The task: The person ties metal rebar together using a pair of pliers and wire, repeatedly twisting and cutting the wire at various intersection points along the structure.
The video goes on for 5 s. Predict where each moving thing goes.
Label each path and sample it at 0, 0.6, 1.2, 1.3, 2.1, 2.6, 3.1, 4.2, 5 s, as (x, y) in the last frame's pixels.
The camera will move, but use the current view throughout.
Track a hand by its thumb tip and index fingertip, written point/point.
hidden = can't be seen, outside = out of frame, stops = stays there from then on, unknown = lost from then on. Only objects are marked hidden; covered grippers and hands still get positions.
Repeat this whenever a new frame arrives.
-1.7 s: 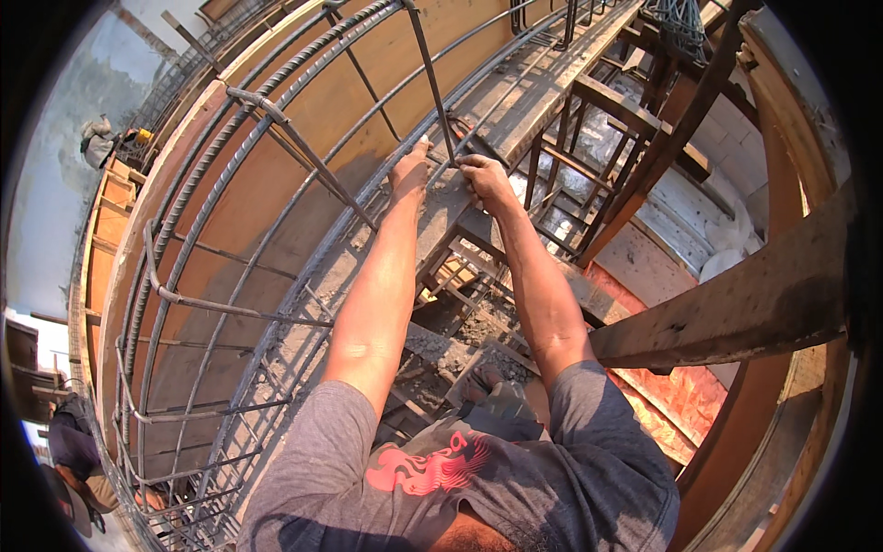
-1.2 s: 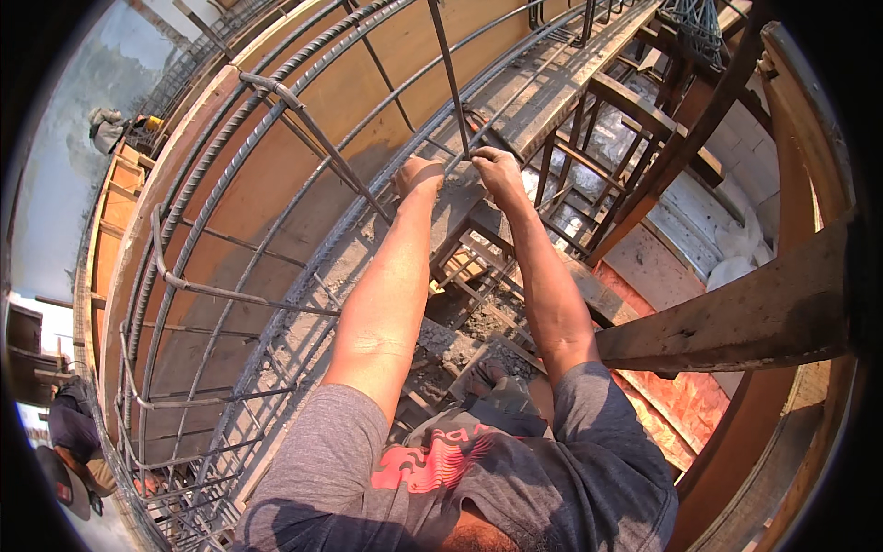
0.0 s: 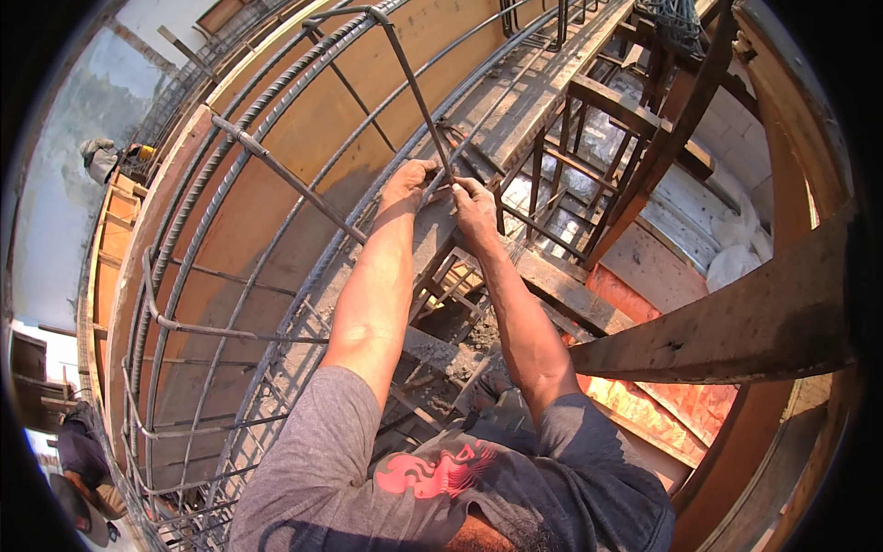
thin tie wire: (447, 178) (447, 176) (451, 172) (451, 172) (453, 175) (452, 180) (467, 166) (452, 170) (448, 157)
left hand: (438, 163)/(445, 168) (425, 161)/(426, 164) (419, 151)/(430, 161) (438, 154)/(445, 183) (426, 167)/(420, 161) (419, 171)/(410, 166) (411, 170)/(411, 175) (438, 160)/(444, 164) (451, 157)/(454, 162)
right hand: (454, 186)/(450, 182) (461, 180)/(459, 175) (459, 175)/(456, 172) (464, 174)/(463, 170) (472, 164)/(471, 165) (479, 179)/(483, 182) (498, 142)/(494, 141) (462, 164)/(468, 157) (458, 157)/(456, 152)

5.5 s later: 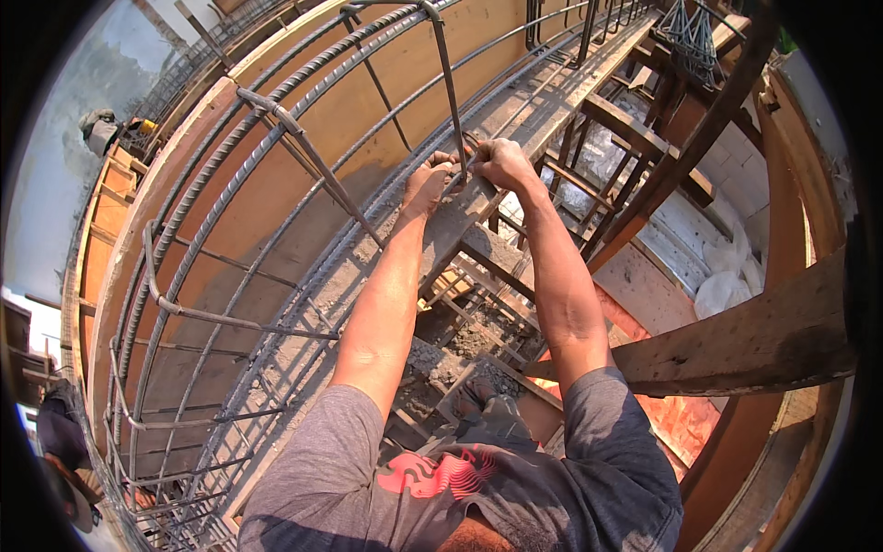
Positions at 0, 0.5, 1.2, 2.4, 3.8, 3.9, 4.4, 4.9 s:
metal pliers with orange bands: (473, 144) (473, 144) (473, 144) (473, 144) (501, 216) (505, 213) (495, 201) (490, 232)
thin tie wire: (462, 170) (464, 186) (465, 185) (463, 194) (469, 175) (470, 176) (466, 178) (474, 177)
left hand: (450, 164)/(452, 160) (448, 181)/(450, 175) (464, 180)/(452, 169) (468, 177)/(459, 171) (459, 172)/(464, 172) (459, 173)/(464, 173) (464, 171)/(467, 170) (471, 191)/(480, 164)
right hand: (473, 168)/(482, 165) (470, 194)/(474, 190) (471, 176)/(468, 185) (466, 207)/(468, 207) (524, 250)/(532, 241) (527, 246)/(532, 231) (535, 229)/(545, 217) (523, 237)/(524, 246)

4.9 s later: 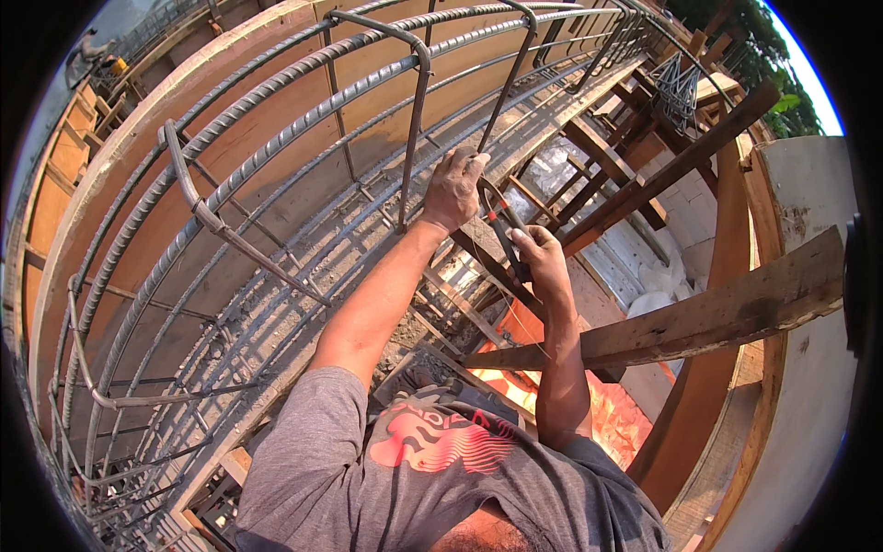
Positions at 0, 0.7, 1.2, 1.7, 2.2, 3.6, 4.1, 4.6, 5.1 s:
metal pliers with orange bands: (499, 217) (494, 200) (496, 201) (492, 195) (492, 196) (428, 304) (436, 338) (361, 280) (397, 309)
thin tie wire: (479, 167) (470, 166) (471, 169) (465, 166) (466, 167) (386, 282) (361, 329) (330, 369) (428, 303)
left hand: (471, 179)/(486, 157) (507, 237)/(524, 222) (501, 235)/(520, 225) (501, 235)/(517, 220) (512, 233)/(512, 226) (384, 292)/(401, 302) (318, 308)/(330, 328) (298, 378)/(320, 377) (420, 272)/(446, 273)
right hand: (517, 227)/(513, 236) (507, 247)/(512, 250) (508, 254)/(527, 236) (527, 237)/(542, 217) (525, 235)/(530, 232) (449, 343)/(463, 315) (458, 371)/(441, 356) (386, 286)/(382, 286) (426, 339)/(403, 325)

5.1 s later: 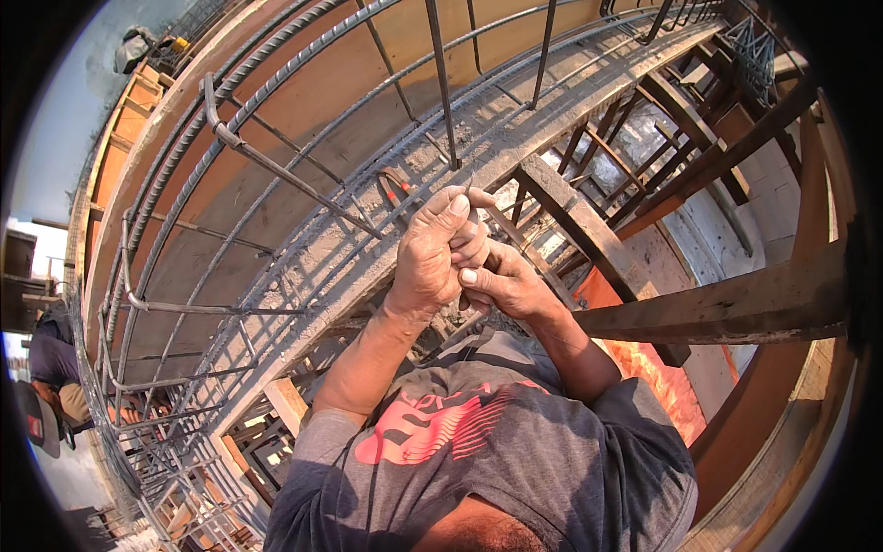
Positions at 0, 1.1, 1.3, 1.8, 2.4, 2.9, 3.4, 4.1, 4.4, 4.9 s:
thin tie wire: (470, 235) (512, 220) (486, 203) (435, 123) (458, 121) (458, 109) (436, 125) (467, 125) (469, 101) (452, 114)
left hand: (459, 199)/(489, 203) (514, 198)/(528, 195) (463, 179)/(478, 178) (408, 115)/(401, 111) (457, 136)/(463, 125) (456, 103)/(434, 82) (426, 157)/(436, 131) (451, 115)/(443, 106) stops
right hand: (467, 275)/(447, 260) (516, 259)/(511, 239) (514, 231)/(504, 211) (468, 136)/(461, 123) (449, 126)/(443, 131) (447, 126)/(440, 130) (436, 130)/(444, 124) (477, 140)/(481, 135) (484, 100)/(484, 99) (479, 183)/(482, 155)

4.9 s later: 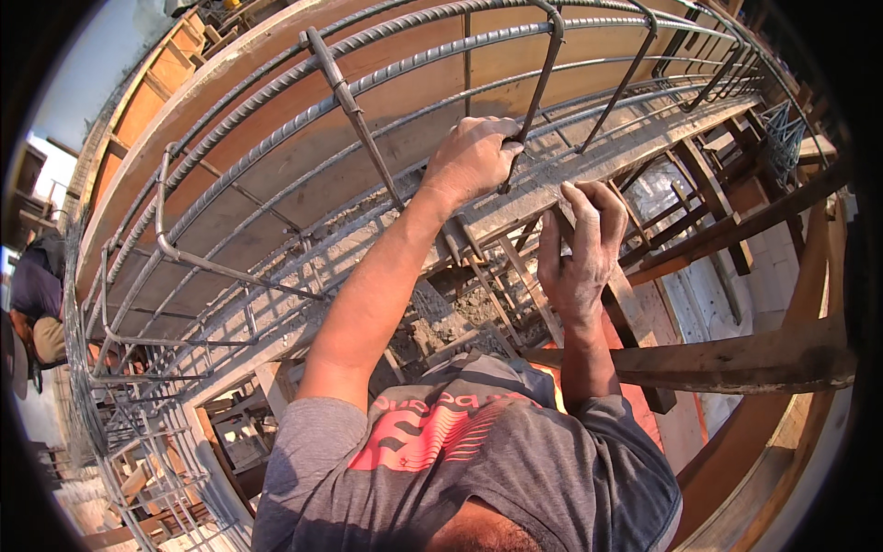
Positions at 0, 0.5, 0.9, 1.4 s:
metal pliers with orange bands: (457, 239) (468, 240) (523, 286) (583, 187)
thin tie wire: (521, 142) (514, 135) (514, 136) (533, 160)
left hand: (521, 143)/(517, 132) (510, 134)/(510, 128) (505, 132)/(507, 124) (547, 180)/(547, 197)
right hand: (539, 214)/(551, 189) (475, 280)/(487, 259) (542, 329)/(540, 320) (618, 235)/(615, 219)

